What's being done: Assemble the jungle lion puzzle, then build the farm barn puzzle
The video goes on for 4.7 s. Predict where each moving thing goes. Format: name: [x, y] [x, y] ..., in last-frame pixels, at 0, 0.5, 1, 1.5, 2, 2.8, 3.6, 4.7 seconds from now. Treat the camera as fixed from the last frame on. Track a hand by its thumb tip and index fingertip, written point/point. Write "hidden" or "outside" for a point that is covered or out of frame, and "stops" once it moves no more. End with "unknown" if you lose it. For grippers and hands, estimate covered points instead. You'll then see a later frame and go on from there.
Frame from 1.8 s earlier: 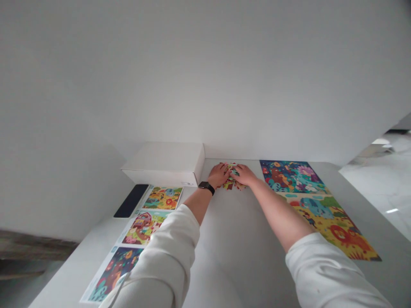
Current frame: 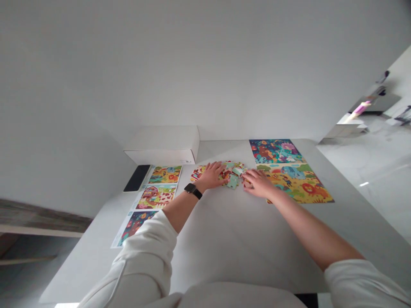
pale green corner puzzle piece: hidden hidden hidden hidden [237, 169] [249, 176] [239, 193] [242, 192]
left hand: [227, 180]/[226, 167] [225, 176]/[224, 164] [222, 192]/[222, 184] [216, 190]/[216, 183] [217, 189]/[219, 185] [218, 187]/[219, 183] [234, 193]/[229, 190] [221, 184]/[217, 182]
right hand: [243, 187]/[240, 175] [246, 179]/[243, 172] [239, 193]/[236, 187] [238, 195]/[236, 189] [242, 167]/[241, 162] [245, 178]/[249, 178] [237, 191]/[239, 190] [244, 193]/[240, 186]

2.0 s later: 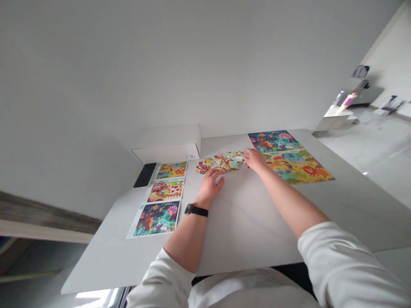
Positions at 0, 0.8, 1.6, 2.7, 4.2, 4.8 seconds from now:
pale green corner puzzle piece: [240, 158] [253, 159] [245, 175] [247, 177] stops
left hand: [223, 177]/[225, 174] [224, 175]/[225, 172] [240, 176]/[235, 176] [227, 172]/[222, 171] [235, 184]/[239, 181] [233, 181]/[233, 174]
right hand: [244, 157]/[243, 153] [249, 164]/[253, 163] [243, 176]/[245, 176] [249, 180]/[244, 173] [251, 179]/[247, 176] [241, 169]/[238, 165]

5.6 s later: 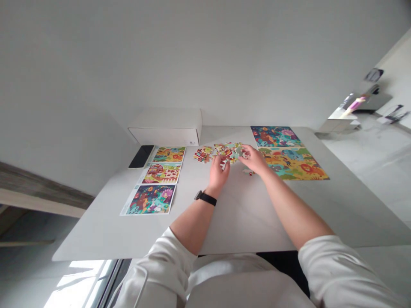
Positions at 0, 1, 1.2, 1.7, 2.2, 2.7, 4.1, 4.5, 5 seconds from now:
pale green sky puzzle piece: [238, 151] [236, 166] [238, 163] [239, 164] [239, 166] [244, 163] [245, 170] stops
left hand: [228, 162]/[228, 159] [231, 162]/[227, 163] [235, 165]/[230, 163] [234, 167]/[231, 162] [238, 175]/[238, 164] [235, 172]/[237, 165] [240, 179]/[243, 174] stops
right hand: [238, 158]/[239, 146] [239, 165]/[240, 165] [241, 163]/[242, 164] [242, 162]/[242, 163] [241, 164]/[240, 165] [252, 166]/[248, 164] [251, 170]/[244, 169] stops

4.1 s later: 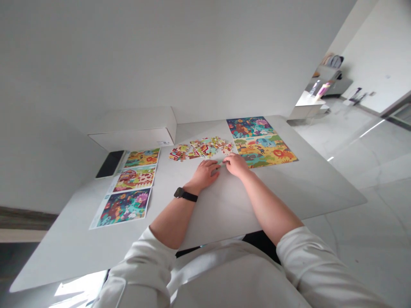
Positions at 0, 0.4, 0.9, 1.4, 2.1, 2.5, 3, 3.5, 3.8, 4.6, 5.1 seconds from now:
pale green puzzle piece with cloud: hidden hidden hidden [197, 151] [197, 151] [197, 151] [195, 150] [195, 150] [202, 152] [200, 165] [199, 166]
left hand: [218, 173]/[221, 167] [220, 174]/[222, 166] [220, 173]/[221, 165] [191, 157]/[195, 152] [204, 162]/[205, 152] [202, 162]/[200, 153] [201, 161]/[195, 152] [201, 161]/[191, 152] [201, 157]/[199, 148] [205, 163]/[199, 158] [205, 163]/[201, 158]
right hand: [228, 162]/[222, 163] [228, 163]/[222, 163] [228, 163]/[223, 163] [229, 161]/[223, 160] [227, 162]/[222, 161] [227, 159]/[222, 157] [206, 156]/[207, 150] [209, 155]/[209, 148] [220, 156]/[218, 148] [214, 167]/[209, 155] [215, 167]/[209, 156]

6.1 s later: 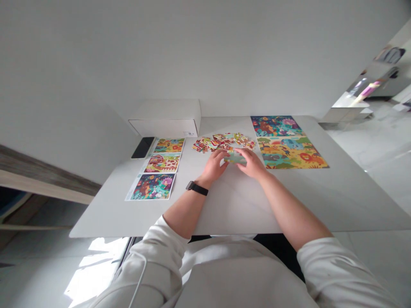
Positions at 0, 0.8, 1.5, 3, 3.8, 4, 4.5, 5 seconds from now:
pale green puzzle piece with cloud: [234, 156] [233, 159] [234, 159] [231, 160] [224, 160] stops
red patterned puzzle piece: hidden hidden hidden hidden [199, 145] [199, 147] [206, 150] [205, 148]
left hand: [227, 162]/[230, 157] [226, 164]/[229, 160] [227, 165]/[232, 161] [231, 170]/[234, 164] [211, 156]/[209, 142] [203, 152]/[195, 139] [212, 156]/[209, 147] [210, 153]/[208, 147]
right hand: [239, 162]/[233, 149] [246, 162]/[238, 162] [246, 162]/[238, 162] [249, 161]/[241, 161] [254, 156]/[245, 147] [255, 155]/[247, 146] [251, 157]/[245, 154] [252, 157]/[246, 154]

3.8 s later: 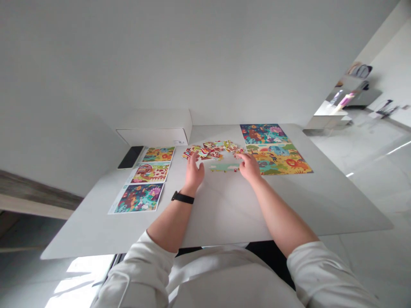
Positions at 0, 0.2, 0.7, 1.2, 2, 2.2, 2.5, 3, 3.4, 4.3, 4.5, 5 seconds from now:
red patterned puzzle piece: [189, 154] [189, 156] [196, 158] [194, 156] [197, 158] [197, 158] [197, 159] [199, 159] [199, 159] [194, 157] hidden hidden
left hand: [201, 164]/[199, 151] [193, 161]/[185, 148] [201, 164]/[199, 156] [200, 161]/[198, 156] [201, 161]/[200, 157] [202, 161]/[201, 157] [201, 162]/[200, 157] [203, 162]/[202, 158] [203, 162]/[202, 158] [199, 161]/[198, 156] [200, 159]/[201, 153] [211, 163]/[214, 156]
right hand: [243, 163]/[234, 155] [244, 162]/[237, 154] [241, 164]/[235, 161] [242, 165]/[236, 161] [226, 159]/[223, 155] [234, 161]/[230, 155] [237, 154]/[237, 149] [233, 147]/[234, 143] [244, 152]/[236, 148] [231, 161]/[221, 156] [230, 160]/[221, 158] [227, 156]/[218, 151]

